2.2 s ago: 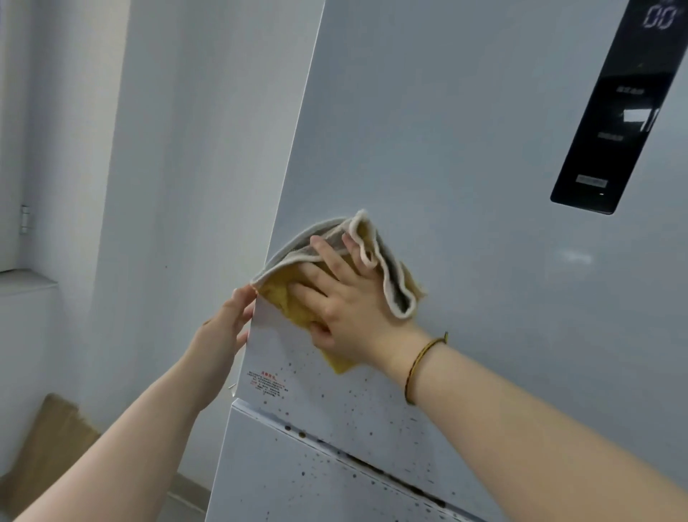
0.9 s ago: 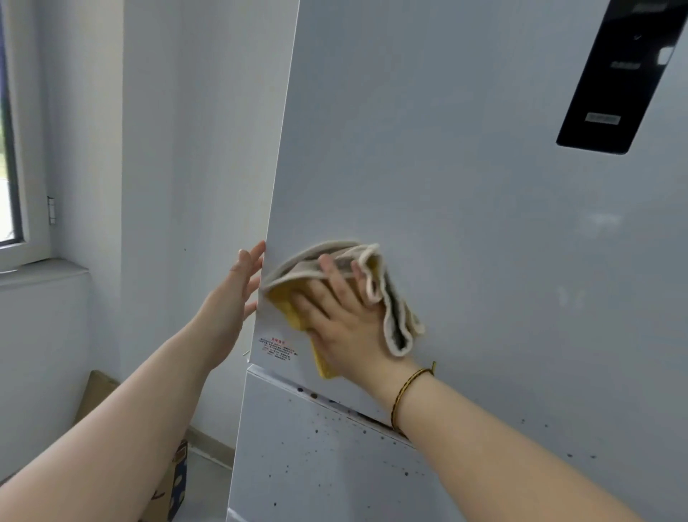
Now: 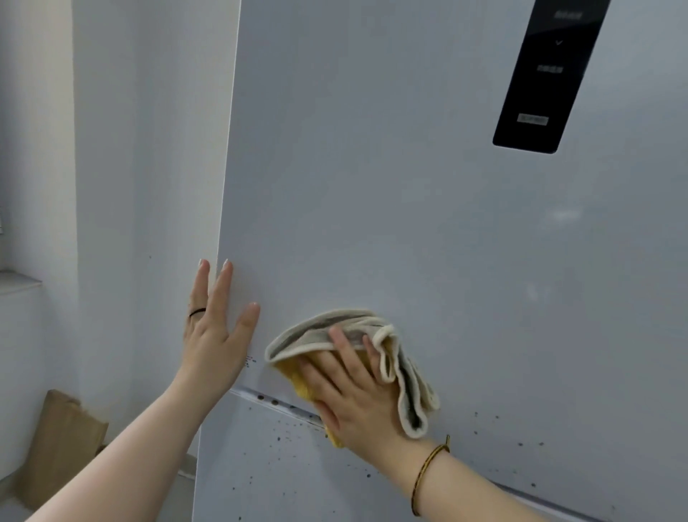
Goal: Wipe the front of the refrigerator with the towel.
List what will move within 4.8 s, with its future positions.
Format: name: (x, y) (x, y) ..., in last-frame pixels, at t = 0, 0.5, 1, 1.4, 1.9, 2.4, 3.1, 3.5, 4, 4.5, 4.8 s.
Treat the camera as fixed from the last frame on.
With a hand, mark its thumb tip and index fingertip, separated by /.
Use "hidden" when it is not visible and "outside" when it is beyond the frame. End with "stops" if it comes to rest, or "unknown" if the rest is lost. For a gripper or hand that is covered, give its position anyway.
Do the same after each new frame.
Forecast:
yellow and grey towel: (353, 371) (424, 391) (507, 391) (591, 374) (566, 454) (524, 463) outside outside (554, 409) (423, 369) (373, 278)
left hand: (258, 296)/(228, 255) (325, 339)/(310, 295) (331, 351)/(307, 292) (382, 362)/(368, 313) (417, 369)/(374, 323) (416, 378)/(390, 323) (482, 394)/(438, 338) (473, 384)/(440, 335) (328, 364)/(309, 317) (228, 366)/(212, 332) (215, 366)/(211, 335)
right hand: (316, 378)/(303, 342) (379, 391)/(374, 351) (444, 380)/(453, 340) (520, 360)/(526, 319) (522, 449)/(503, 409) (480, 454)/(476, 415) outside (635, 380)/(667, 335) (486, 394)/(490, 346) (379, 368)/(370, 322) (319, 277)/(327, 232)

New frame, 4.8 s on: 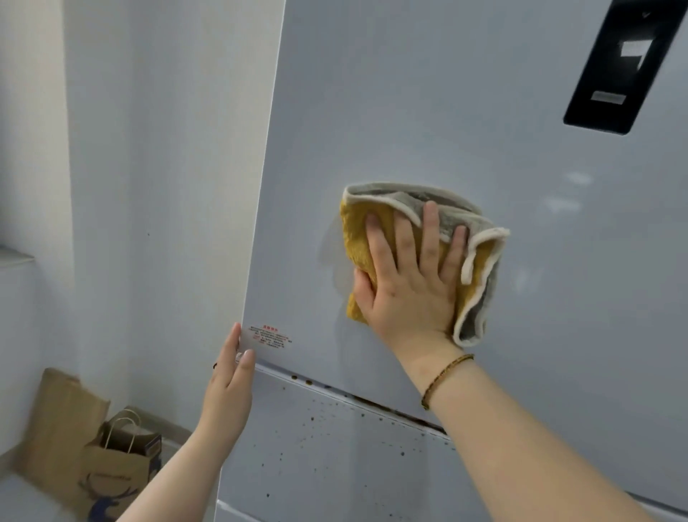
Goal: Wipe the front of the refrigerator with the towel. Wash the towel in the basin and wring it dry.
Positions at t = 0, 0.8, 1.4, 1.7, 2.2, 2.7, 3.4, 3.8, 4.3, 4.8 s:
yellow and grey towel: (421, 260) (330, 381) (531, 457) (418, 418) (312, 402) outside hidden hidden hidden hidden
left hand: (249, 346)/(241, 315) (234, 356)/(241, 329) (244, 347)/(251, 328) (242, 346)/(251, 326) (241, 403)/(235, 350) (180, 500)/(179, 437) unknown
right hand: (364, 258)/(376, 211) (313, 399)/(291, 362) (497, 462)/(470, 421) (393, 431)/(370, 392) (298, 399)/(269, 381) (195, 488)/(164, 487) outside unknown

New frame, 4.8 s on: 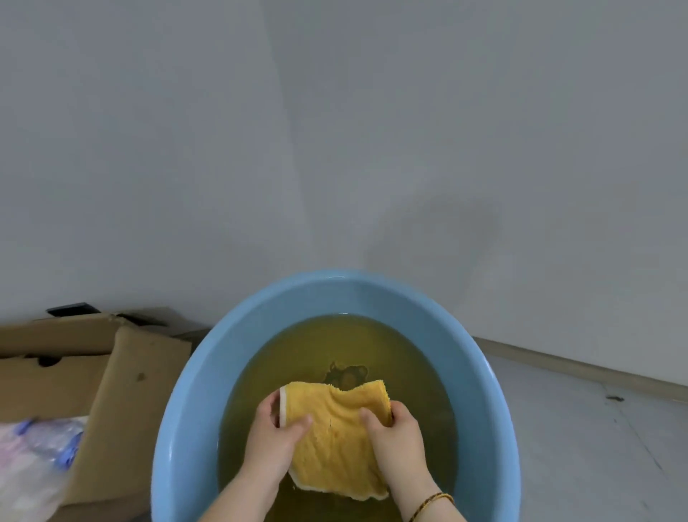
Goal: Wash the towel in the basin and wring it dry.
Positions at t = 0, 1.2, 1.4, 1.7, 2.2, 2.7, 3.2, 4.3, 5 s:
yellow and grey towel: (335, 438) (327, 417) (336, 447) (321, 467) (319, 401) (312, 375) (332, 421) (322, 393) (317, 439)
left hand: (313, 410)/(282, 385) (322, 358)/(342, 392) (333, 384)/(332, 407) (294, 414)/(293, 437) (328, 373)/(328, 373) (287, 298)/(322, 312) (351, 448)/(350, 426) (332, 340)/(327, 330) (343, 347)/(331, 390)
right hand: (361, 403)/(377, 395) (335, 377)/(336, 396) (359, 392)/(363, 407) (358, 424)/(363, 430) (304, 424)/(296, 384) (308, 402)/(314, 368) (348, 396)/(336, 369) (315, 417)/(316, 393) (283, 483)/(302, 477)

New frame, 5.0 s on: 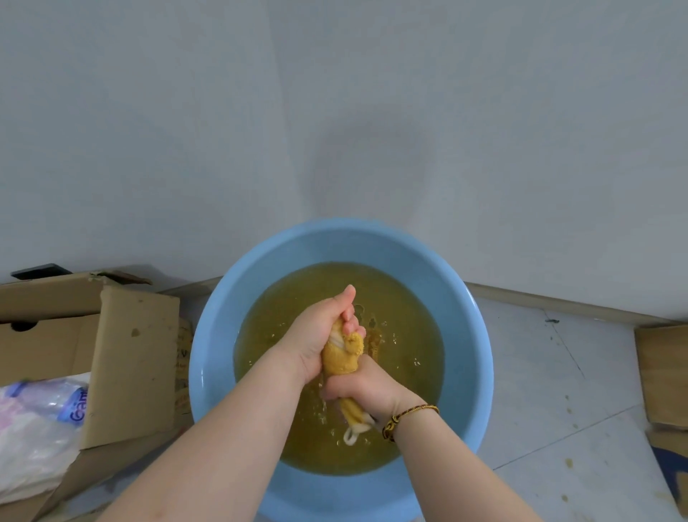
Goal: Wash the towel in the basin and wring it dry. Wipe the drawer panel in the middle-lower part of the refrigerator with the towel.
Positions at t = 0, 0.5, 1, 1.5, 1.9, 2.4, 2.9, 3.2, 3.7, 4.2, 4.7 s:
yellow and grey towel: (343, 361) (342, 363) (357, 347) (386, 324) (557, 357) hidden hidden hidden hidden hidden hidden
left hand: (358, 287)/(355, 321) (372, 319)/(370, 348) (337, 265)/(352, 310) (395, 278)/(388, 275) (638, 347)/(531, 285) unknown
right hand: (316, 397)/(332, 390) (365, 353)/(353, 345) (331, 368)/(342, 364) (375, 340)/(381, 336) (526, 394)/(559, 341) unknown

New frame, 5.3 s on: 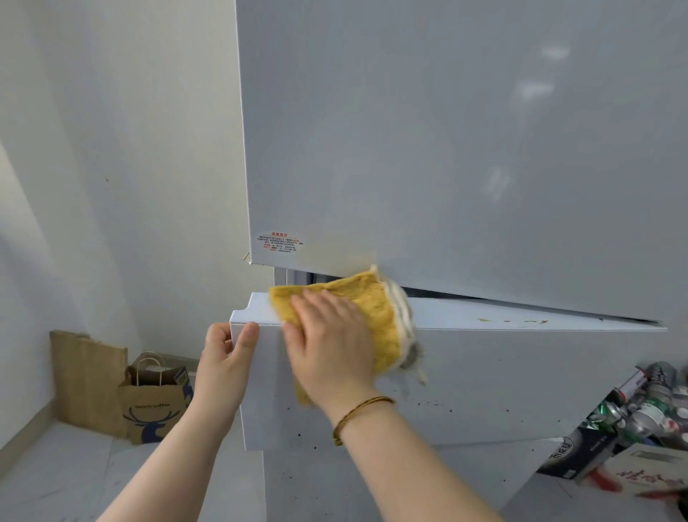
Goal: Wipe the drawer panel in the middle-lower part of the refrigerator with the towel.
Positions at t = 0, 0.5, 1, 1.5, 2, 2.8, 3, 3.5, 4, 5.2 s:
yellow and grey towel: (346, 332) (337, 329) (465, 332) (596, 358) (641, 359) (533, 341) (513, 339) (340, 300) (311, 343) (362, 326)
short grey refrigerator door panel: (430, 390) (431, 391) (414, 391) (401, 414) (414, 412) (427, 377) (433, 365) (422, 361) stops
left hand: (249, 318)/(250, 335) (233, 318)/(248, 334) (355, 316)/(349, 310) (389, 341)/(364, 345) (388, 341)/(358, 331) (286, 310)/(242, 285) (284, 291)/(263, 280) (249, 275)/(271, 274) (255, 282)/(261, 272) (301, 340)/(289, 311)
right hand: (290, 315)/(296, 305) (280, 316)/(286, 304) (418, 318)/(418, 305) (559, 319)/(547, 322) (620, 327)/(606, 322) (506, 318)/(511, 307) (492, 319)/(502, 309) (305, 308)/(296, 288) (298, 350)/(273, 346) (333, 334)/(332, 301)

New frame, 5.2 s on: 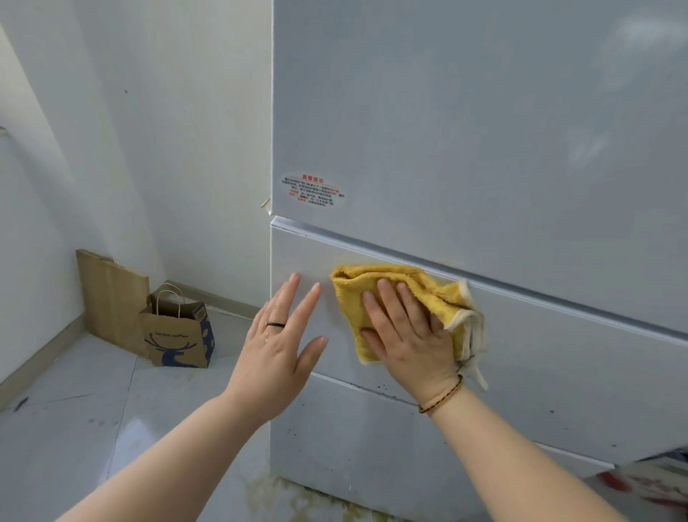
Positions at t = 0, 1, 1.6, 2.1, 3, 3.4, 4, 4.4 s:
yellow and grey towel: (406, 315) (452, 395) (479, 411) (566, 412) (604, 442) outside (618, 418) (500, 400)
left hand: (325, 323)/(314, 280) (381, 347)/(373, 296) (429, 371)/(435, 318) (440, 380)/(453, 331) (463, 393)/(462, 331) (459, 392)/(462, 332) (413, 379)/(414, 319) (326, 333)/(299, 277)
right hand: (366, 318)/(371, 278) (415, 379)/(471, 366) (485, 384)/(519, 402) (575, 384)/(607, 393) (645, 429)/(669, 453) outside (639, 392)/(678, 417) (445, 383)/(486, 365)

